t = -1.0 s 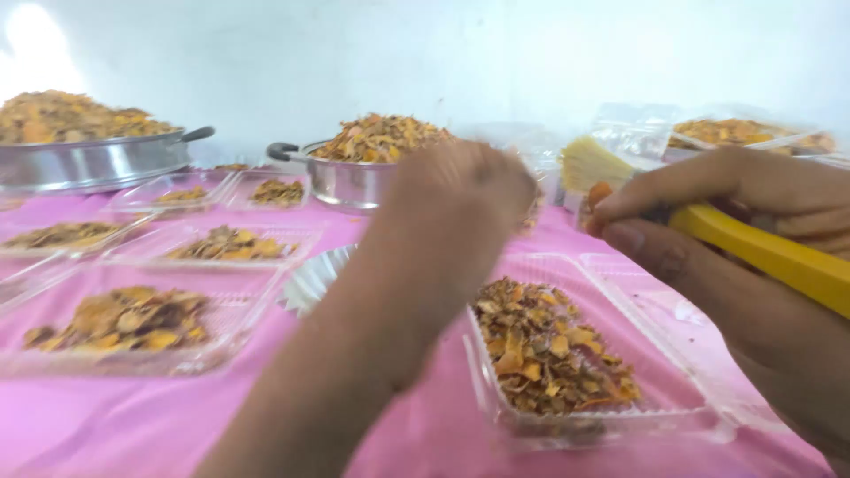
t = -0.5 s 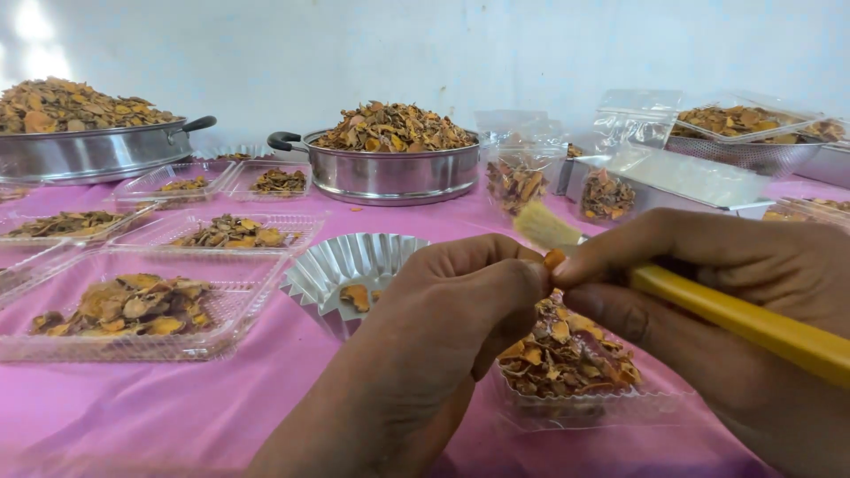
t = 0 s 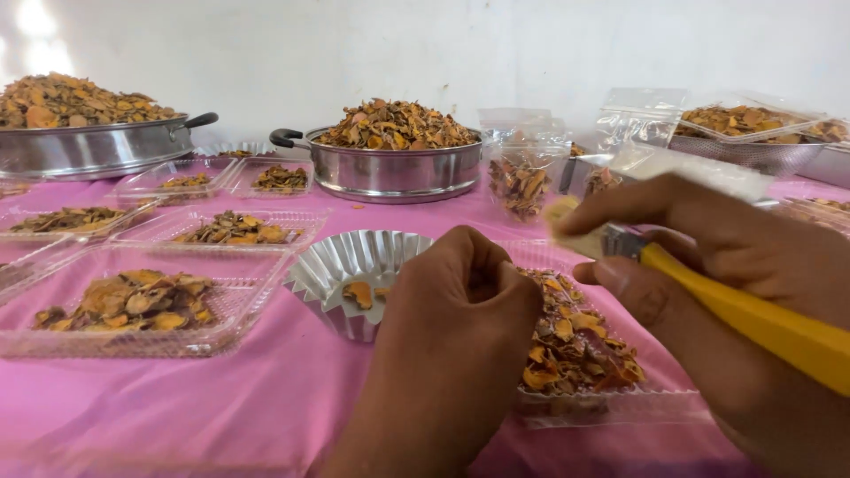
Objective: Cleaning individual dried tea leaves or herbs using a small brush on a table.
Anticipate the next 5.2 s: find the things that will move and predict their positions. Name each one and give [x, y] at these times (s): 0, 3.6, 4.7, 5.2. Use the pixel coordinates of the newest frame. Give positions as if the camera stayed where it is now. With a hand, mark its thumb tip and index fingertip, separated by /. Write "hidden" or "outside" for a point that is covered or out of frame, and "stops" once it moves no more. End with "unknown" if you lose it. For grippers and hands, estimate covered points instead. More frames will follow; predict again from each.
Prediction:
yellow-handled brush: [697, 288] [668, 281] [698, 258] hidden
small orange dried slice: hidden [546, 288] [510, 283] [519, 286]
left hand: [530, 292]/[510, 308] [548, 304]/[548, 343] [509, 285]/[495, 338] [513, 277]/[463, 347]
right hand: [763, 306]/[729, 313] [560, 280]/[554, 290] [733, 264]/[644, 228] unknown

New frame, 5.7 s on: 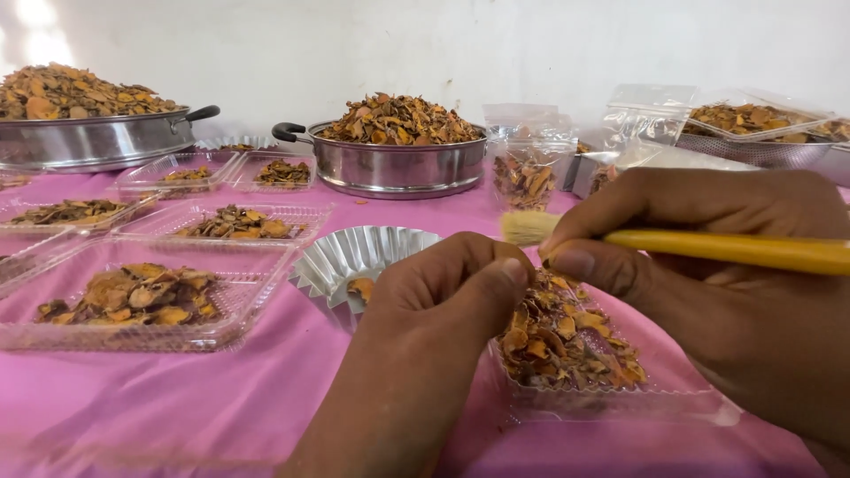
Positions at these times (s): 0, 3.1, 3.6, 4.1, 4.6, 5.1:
yellow-handled brush: hidden hidden hidden hidden [668, 325] [721, 283]
small yellowish dried slice: hidden [504, 243] [539, 260] hidden hidden hidden
brown dried slice: hidden hidden hidden hidden [555, 367] [566, 291]
left hand: [523, 264]/[518, 312] [518, 271]/[486, 297] [531, 260]/[526, 293] [538, 279]/[550, 298] [501, 301]/[522, 300] [573, 313]/[575, 327]

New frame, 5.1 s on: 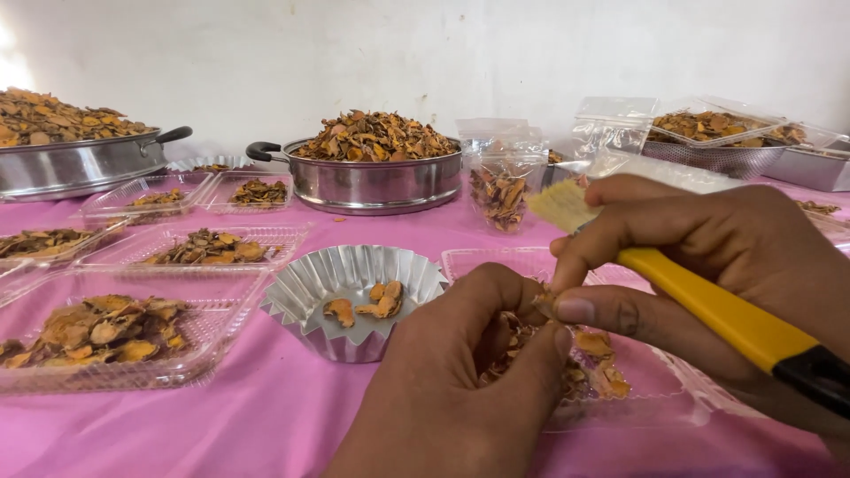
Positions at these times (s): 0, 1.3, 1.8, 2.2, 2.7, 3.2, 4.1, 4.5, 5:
yellow-handled brush: [691, 292] [741, 266] [650, 327] [673, 312] [680, 318] [679, 321] [714, 270] [699, 308] [637, 293]
brown dried slice: [546, 305] [521, 295] [531, 299] [551, 313] [535, 294] [535, 319] [487, 282] [393, 295] hidden
left hand: [553, 327]/[556, 341] [519, 303]/[464, 353] [533, 303]/[493, 358] [535, 297]/[551, 338] [535, 298]/[510, 353] [539, 321]/[507, 364] [495, 283]/[461, 333] [369, 265]/[352, 278] [406, 274]/[403, 281]
right hand: [561, 306]/[562, 288] [653, 232]/[641, 273] [544, 326]/[528, 304] [562, 304]/[554, 297] [562, 283]/[543, 289] [536, 302]/[537, 310] [663, 239]/[627, 258] [566, 307]/[547, 317] [529, 313]/[537, 328]

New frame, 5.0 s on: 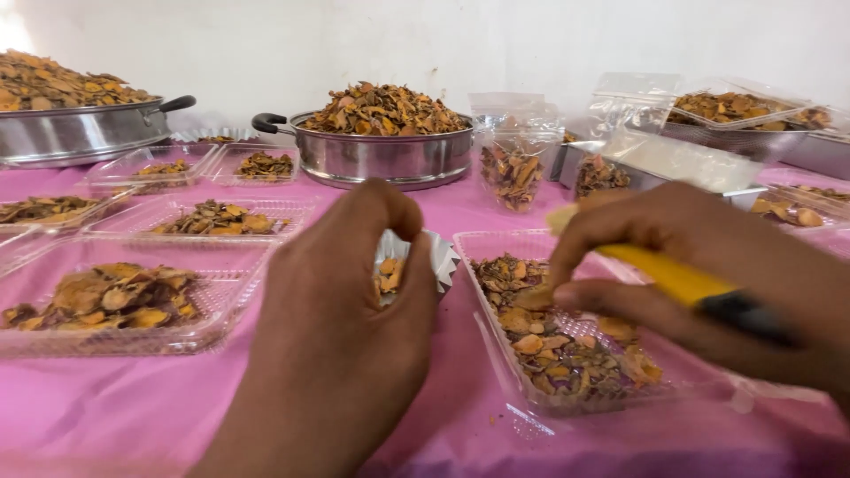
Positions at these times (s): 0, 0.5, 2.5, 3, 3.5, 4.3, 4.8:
yellow-handled brush: [664, 272] [711, 253] hidden hidden [689, 235] hidden hidden
long orange-brown dried slice: [535, 297] [549, 233] [508, 250] [534, 256] [560, 263] [517, 248] [507, 238]
left hand: [424, 246]/[421, 253] [540, 244]/[546, 282] [512, 251]/[464, 307] [498, 251]/[486, 297] [548, 288]/[538, 333] [519, 260]/[493, 313] [511, 258]/[497, 304]
right hand: [548, 291]/[555, 307] [561, 245]/[559, 275] unknown

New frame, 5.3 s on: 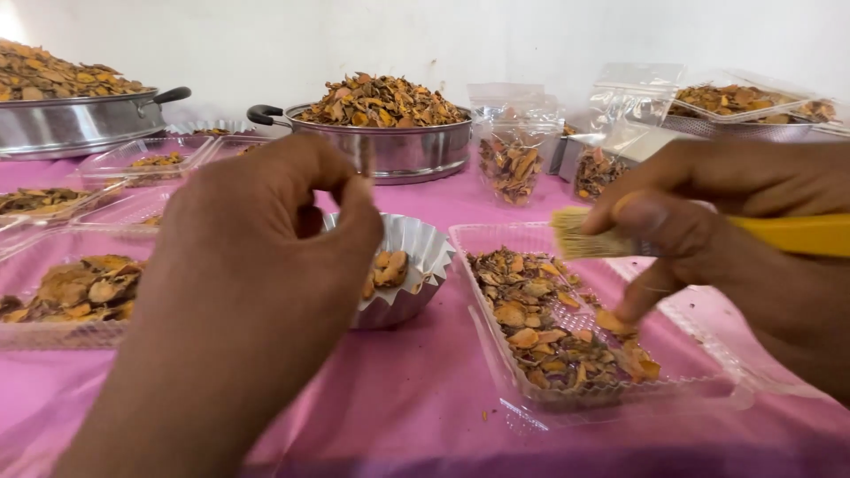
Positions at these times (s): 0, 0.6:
yellow-handled brush: [737, 234] [595, 301]
left hand: [375, 205]/[376, 252] [519, 289]/[489, 332]
right hand: [614, 208]/[586, 244] [496, 320]/[485, 332]

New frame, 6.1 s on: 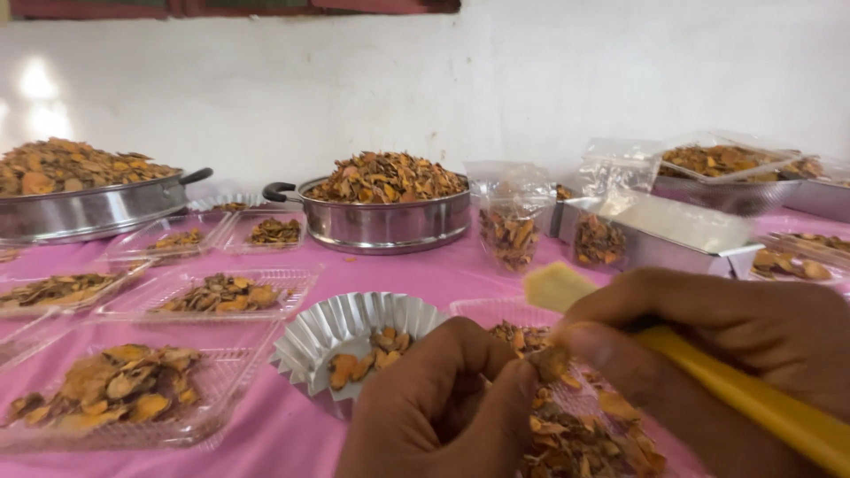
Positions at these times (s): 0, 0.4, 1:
yellow-handled brush: hidden [740, 330] [666, 343]
left hand: [529, 368]/[525, 407] [411, 348]/[396, 371] [489, 399]/[485, 412]

